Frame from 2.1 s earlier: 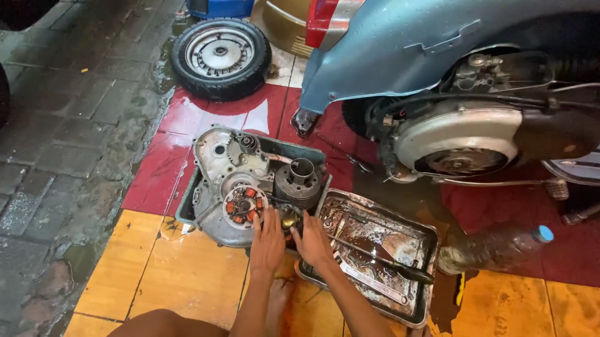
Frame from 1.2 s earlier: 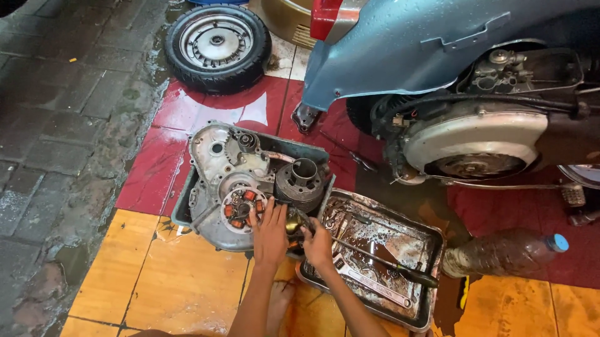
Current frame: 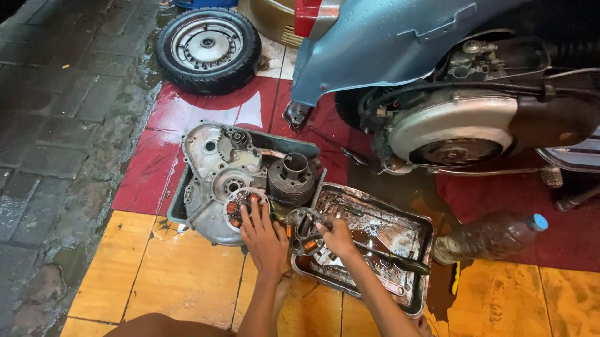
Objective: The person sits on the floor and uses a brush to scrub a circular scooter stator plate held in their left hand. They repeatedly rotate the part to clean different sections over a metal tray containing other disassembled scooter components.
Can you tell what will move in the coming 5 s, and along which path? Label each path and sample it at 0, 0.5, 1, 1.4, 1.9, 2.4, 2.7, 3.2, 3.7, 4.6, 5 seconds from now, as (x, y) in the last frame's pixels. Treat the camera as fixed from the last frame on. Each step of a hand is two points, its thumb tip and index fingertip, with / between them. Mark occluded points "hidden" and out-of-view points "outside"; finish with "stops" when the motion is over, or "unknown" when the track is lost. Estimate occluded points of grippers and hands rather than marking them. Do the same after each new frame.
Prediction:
greasy stator plate with copper coils and loose wires: (306, 232) (304, 232) (308, 230) (310, 227) (312, 221) (305, 227) (297, 226) (300, 224) (306, 226) (318, 232) (328, 233)
silver stator plate with red-orange coils: (247, 210) (246, 209) (246, 210) (246, 210) (246, 209) (247, 209) (248, 209) (244, 204) (242, 201) (239, 193) (239, 193)
left hand: (272, 224)/(266, 204) (274, 225)/(283, 212) (278, 221)/(281, 218) (283, 220)/(301, 193) (279, 206)/(285, 199) (272, 220)/(259, 199) (268, 219)/(240, 191) (263, 219)/(237, 189) (270, 210)/(245, 185) (282, 206)/(275, 193) (323, 224)/(309, 218)
right hand: (315, 227)/(320, 224) (316, 227)/(323, 223) (323, 223)/(323, 213) (323, 225)/(318, 215) (327, 223)/(324, 212) (319, 225)/(324, 219) (309, 227)/(317, 223) (311, 225)/(319, 222) (321, 224)/(325, 217) (332, 231)/(337, 223) (338, 231)/(343, 224)

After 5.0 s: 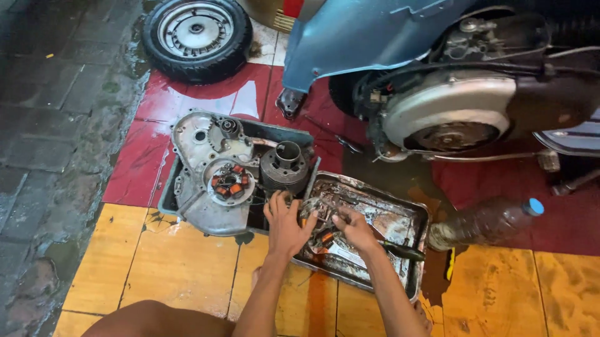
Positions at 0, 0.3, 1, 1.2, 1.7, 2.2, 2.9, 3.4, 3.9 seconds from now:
greasy stator plate with copper coils and loose wires: (322, 221) (352, 218) (340, 214) (331, 213) (317, 222) (318, 223) (315, 224) (325, 221) (344, 233)
left hand: (316, 212)/(301, 206) (350, 213)/(332, 197) (346, 202)/(331, 203) (326, 204)/(321, 205) (311, 211)/(307, 209) (317, 210)/(311, 208) (312, 210)/(307, 211) (323, 211)/(315, 212) (342, 221)/(319, 228)
right hand: (331, 219)/(337, 212) (367, 216)/(373, 210) (353, 221)/(359, 222) (348, 219)/(351, 218) (336, 235)/(330, 225) (344, 245)/(321, 231) (345, 234)/(329, 229) (355, 239)/(352, 233) (381, 233)/(382, 221)

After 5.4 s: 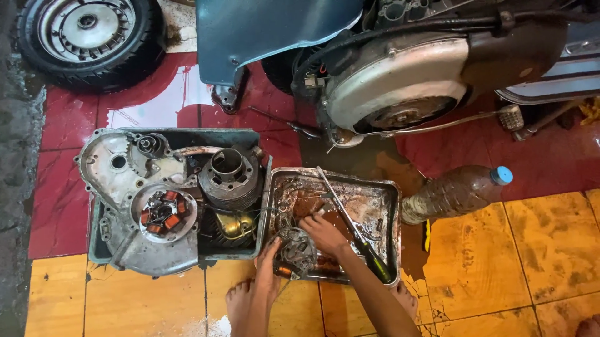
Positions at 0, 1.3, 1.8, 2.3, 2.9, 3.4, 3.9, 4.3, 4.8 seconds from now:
greasy stator plate with copper coils and loose wires: (294, 253) (347, 197) (345, 208) (347, 214) (354, 231) (350, 214) (357, 218) (353, 214) (352, 230)
paintbrush with orange-yellow handle: (319, 213) (430, 171) (459, 210) (449, 209) (467, 210) (445, 231) (458, 212) (478, 206) (497, 214)
left hand: (280, 239)/(280, 237) (353, 168)/(336, 172) (354, 181)/(332, 180) (362, 194)/(339, 183) (371, 207)/(347, 194) (359, 181)/(341, 185) (372, 193)/(347, 182) (376, 209)/(351, 187) (379, 243)/(353, 201)
right hand: (313, 234)/(300, 224) (396, 181)/(412, 166) (428, 212)/(426, 199) (429, 216)/(418, 199) (441, 217)/(433, 201) (412, 229)/(404, 211) (429, 215)/(422, 200) (448, 205)/(441, 192) (461, 210)/(452, 208)

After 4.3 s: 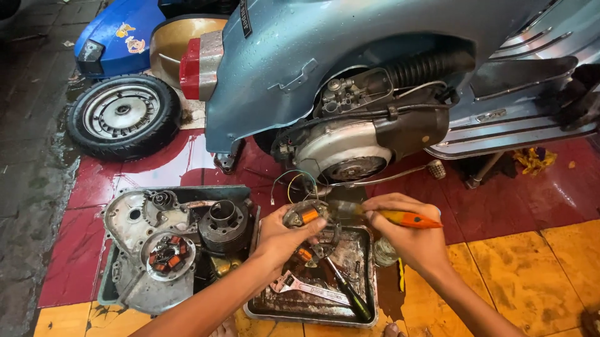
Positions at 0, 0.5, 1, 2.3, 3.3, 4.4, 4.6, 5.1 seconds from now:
greasy stator plate with copper coils and loose wires: (311, 231) (312, 245) (318, 266) (306, 257) (300, 251) (299, 245) (299, 243) (300, 237)
paintbrush with orange-yellow handle: (386, 215) (390, 216) (375, 235) (363, 239) (357, 232) (351, 242) (351, 262) (355, 242)
left hand: (325, 225)/(311, 213) (330, 252)/(314, 224) (341, 277)/(321, 246) (323, 262)/(307, 238) (293, 213)/(282, 226) (292, 212)/(297, 232) (288, 208)/(288, 218) (286, 205)/(285, 215)
right hand: (368, 216)/(364, 208) (370, 216)/(364, 214) (369, 246)/(354, 238) (354, 245)/(337, 243) (343, 237)/(332, 229) (337, 247)/(324, 235) (329, 260)/(315, 254) (336, 245)/(325, 239)

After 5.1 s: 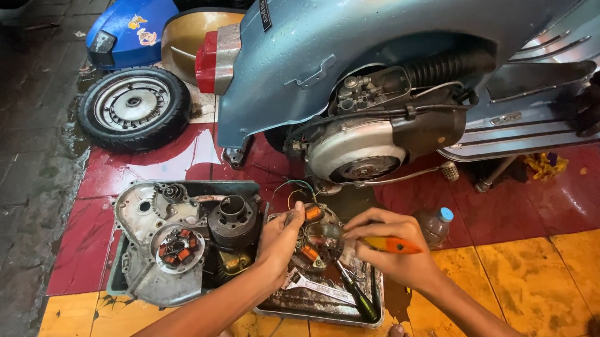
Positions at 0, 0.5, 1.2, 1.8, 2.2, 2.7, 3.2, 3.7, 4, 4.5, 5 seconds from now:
greasy stator plate with copper coils and loose wires: (314, 235) (312, 230) (301, 218) (304, 217) (304, 218) (307, 216) (298, 210) (302, 214) (303, 218) (310, 233) (304, 234)
paintbrush with orange-yellow handle: (373, 242) (374, 241) (364, 249) (344, 289) (340, 286) (357, 283) (376, 240) (375, 232) (384, 228) stops
left hand: (302, 203)/(298, 213) (298, 200)/(281, 208) (283, 193)/(288, 198) (280, 190)/(289, 206) (284, 191)/(289, 202) (283, 187)/(290, 200) (267, 184)/(285, 196) (277, 188)/(285, 194) (285, 190)/(287, 195) (297, 197)/(306, 210) (283, 199)/(287, 216)
right hand: (353, 245)/(342, 238) (353, 247)/(347, 241) (342, 255)/(334, 246) (320, 292)/(323, 284) (323, 292)/(322, 286) (328, 288)/(326, 281) (363, 248)/(349, 242) (360, 238)/(350, 231) (368, 229)/(358, 227) (366, 224)/(359, 221) (366, 226)/(355, 221)

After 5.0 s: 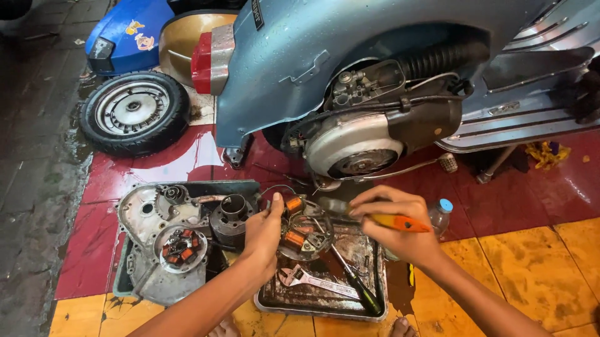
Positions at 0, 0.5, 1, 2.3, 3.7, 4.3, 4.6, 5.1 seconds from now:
greasy stator plate with copper coils and loose wires: (302, 229) (302, 235) (305, 239) (302, 245) (314, 285) (316, 297) (315, 298) (313, 289)
paintbrush with orange-yellow handle: (377, 216) (378, 209) (380, 215) (366, 248) (377, 225) (365, 238) (363, 243) (370, 240)
left hand: (279, 195)/(285, 212) (291, 197)/(285, 207) (297, 200)/(297, 208) (293, 203)/(296, 225) (303, 222)/(294, 257) (310, 230)/(303, 264) (309, 233)/(312, 269) (305, 228)/(322, 251)
right hand: (362, 219)/(351, 215) (366, 214)/(356, 209) (363, 222)/(358, 220) (348, 253)/(337, 244) (358, 229)/(347, 227) (351, 246)/(337, 244) (345, 256)/(339, 256) (353, 253)/(343, 248)

